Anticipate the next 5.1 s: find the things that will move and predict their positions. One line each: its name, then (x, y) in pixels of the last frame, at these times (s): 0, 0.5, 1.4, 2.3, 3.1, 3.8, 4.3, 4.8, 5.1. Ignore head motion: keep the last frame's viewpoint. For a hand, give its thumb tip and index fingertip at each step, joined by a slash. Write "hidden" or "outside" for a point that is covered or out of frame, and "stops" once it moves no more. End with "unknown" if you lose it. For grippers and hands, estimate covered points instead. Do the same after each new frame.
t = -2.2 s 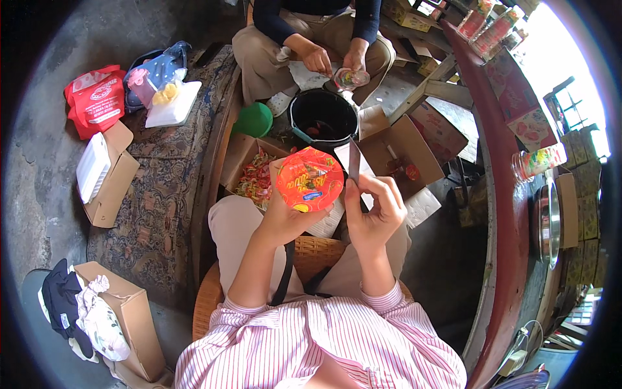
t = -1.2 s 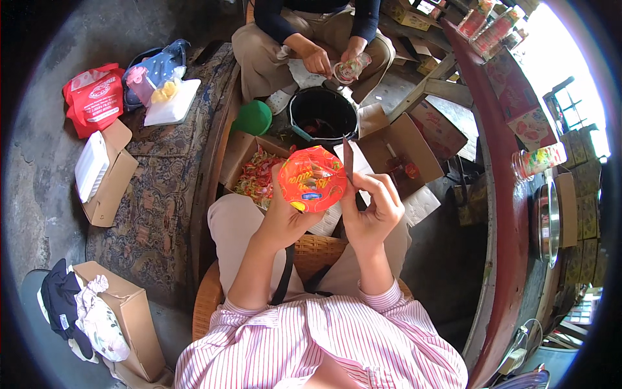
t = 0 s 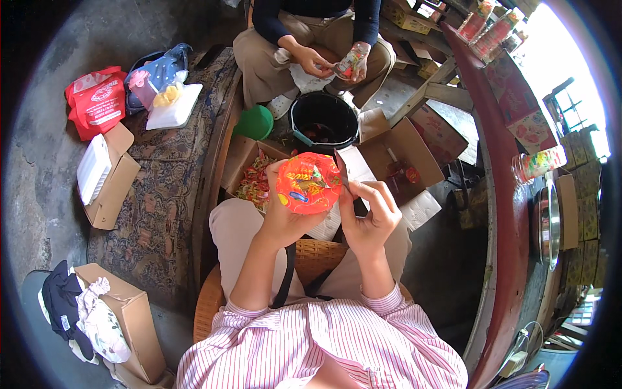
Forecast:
metal cutter blade: (342, 172) (345, 172) (344, 172) (353, 163) (345, 179) (349, 169) (352, 172) (346, 180) (349, 177)
left hand: (329, 209)/(303, 164) (330, 219)/(305, 173) (330, 209)/(318, 169) (332, 209)/(329, 174) (330, 200)/(326, 172) (330, 211)/(324, 176) (330, 210)/(319, 172) (333, 211)/(325, 177) (331, 212)/(322, 179)

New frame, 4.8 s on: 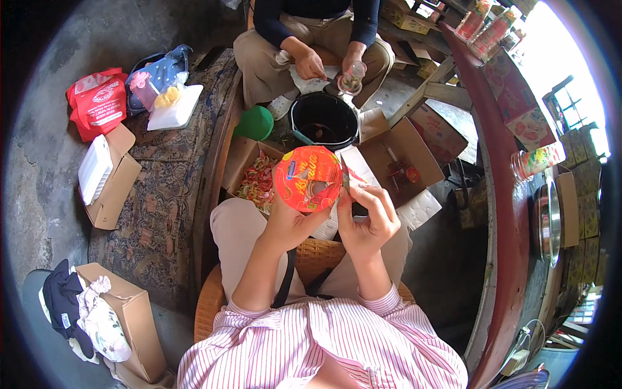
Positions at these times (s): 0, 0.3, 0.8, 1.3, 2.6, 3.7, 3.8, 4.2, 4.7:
clear plastic cup with orange film lid: (308, 180) (312, 185) (314, 188) (309, 185) (319, 197) (310, 178) (309, 176) (315, 179) (314, 179)
left hand: (332, 208)/(324, 175) (330, 209)/(322, 177) (327, 217)/(322, 178) (323, 215)/(314, 169) (336, 224)/(328, 180) (331, 202)/(329, 179) stops

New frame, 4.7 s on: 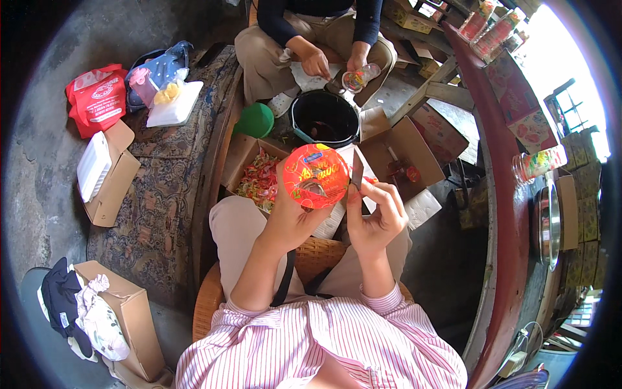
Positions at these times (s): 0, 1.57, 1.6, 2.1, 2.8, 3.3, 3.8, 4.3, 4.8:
metal cutter blade: (357, 172) (352, 165) (351, 165) (348, 168) (351, 171) (342, 177) (357, 167) (350, 167) (348, 163)
left hand: (334, 202)/(334, 177) (336, 200)/(329, 169) (336, 201)/(328, 168) (329, 207)/(316, 163) (327, 201)/(315, 165) (328, 199)/(305, 155) (333, 205)/(309, 157) (331, 210)/(314, 160) (323, 214)/(313, 165)
right hand: (353, 188)/(361, 183) (351, 184)/(356, 176) (351, 183)/(355, 176) (347, 187)/(352, 180) (346, 190)/(354, 183) (344, 193)/(348, 185) (350, 187)/(358, 182) (350, 186)/(355, 179) (349, 185)/(354, 177)

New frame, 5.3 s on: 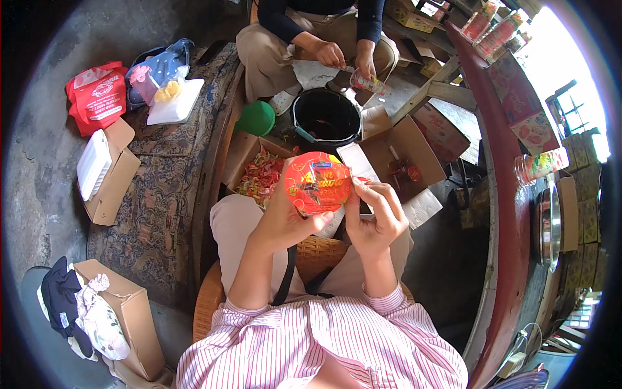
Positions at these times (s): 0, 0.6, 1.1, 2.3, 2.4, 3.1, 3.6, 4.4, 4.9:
clear plastic cup with orange film lid: (318, 183) (316, 185) (319, 187) (320, 179) (321, 183) (319, 191) (320, 200) (286, 173) (257, 173)
metal cutter blade: (351, 175) (349, 170) (353, 170) (355, 167) (354, 166) (352, 172) (346, 174) (346, 158) (319, 170)
left hand: (328, 214)/(318, 164) (326, 214)/(320, 169) (328, 216)/(328, 172) (336, 212)/(312, 158) (339, 208)/(314, 156) (335, 217)/(319, 163) (335, 231)/(334, 179) (302, 198)/(286, 150) (276, 191)/(251, 151)
right hand: (351, 191)/(356, 184) (352, 188)/(355, 177) (352, 190)/(356, 179) (356, 185)/(360, 175) (354, 185)/(359, 176) (354, 190)/(358, 179) (354, 192)/(354, 179) (342, 172)/(346, 165) (304, 188)/(290, 168)

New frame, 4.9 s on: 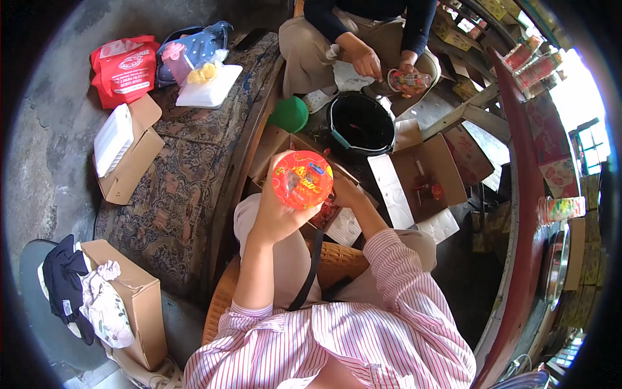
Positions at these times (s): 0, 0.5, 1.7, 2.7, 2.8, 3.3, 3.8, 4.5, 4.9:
clear plastic cup with orange film lid: (302, 180) (288, 169) (350, 209) (367, 215) (368, 217) (370, 220) (372, 210) (373, 214) (368, 196)
metal cutter blade: (356, 180) (333, 183) (371, 191) (393, 197) (391, 201) (400, 201) (400, 195) (392, 197) (392, 185)
left hand: (320, 201)/(300, 156) (308, 188)/(281, 152) (364, 236)/(348, 174) (375, 244)/(367, 194) (376, 248)/(370, 198) (373, 248)/(377, 195) (371, 234)/(373, 186) (379, 247)/(381, 196) (371, 225)/(363, 174)
right hand: (332, 193)/(321, 171) (339, 192)/(342, 167) (388, 212)/(385, 192) (396, 202)/(409, 193) (397, 202)/(408, 195) (407, 207)/(420, 198) (399, 209)/(408, 192) (401, 209)/(410, 193) (409, 196)/(418, 180)

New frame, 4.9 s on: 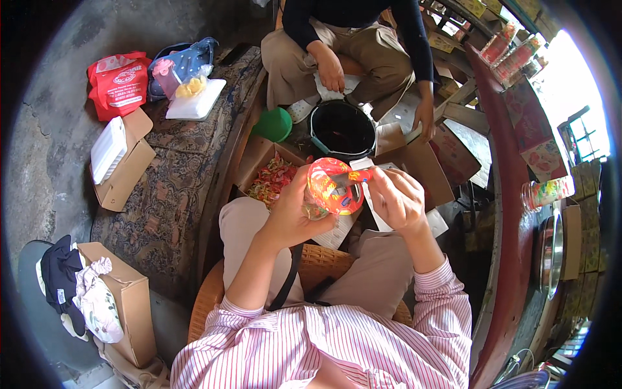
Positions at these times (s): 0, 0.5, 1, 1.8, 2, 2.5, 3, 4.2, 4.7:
clear plastic cup with orange film lid: (332, 190) (338, 200) (334, 190) (339, 201) (340, 217) (336, 189) (339, 203) (315, 198) (323, 190)
metal cutter blade: (352, 176) (354, 184) (362, 171) (357, 189) (353, 193) (359, 165) (356, 188) (369, 156) (348, 149)
left hand: (337, 218)/(326, 168) (335, 230)/(341, 185) (344, 223)/(338, 169) (348, 232)/(350, 190) (339, 256)/(357, 220) (337, 220)/(336, 170) (345, 236)/(350, 184) (316, 214)/(322, 175) (329, 220)/(328, 173)
right hand: (372, 186)/(373, 168) (363, 191)/(363, 171) (372, 181)/(372, 162) (364, 189)/(363, 168) (363, 194)/(363, 173) (370, 183)/(370, 162) (366, 190)/(366, 170) (369, 169)/(368, 161) (345, 175)/(345, 169)

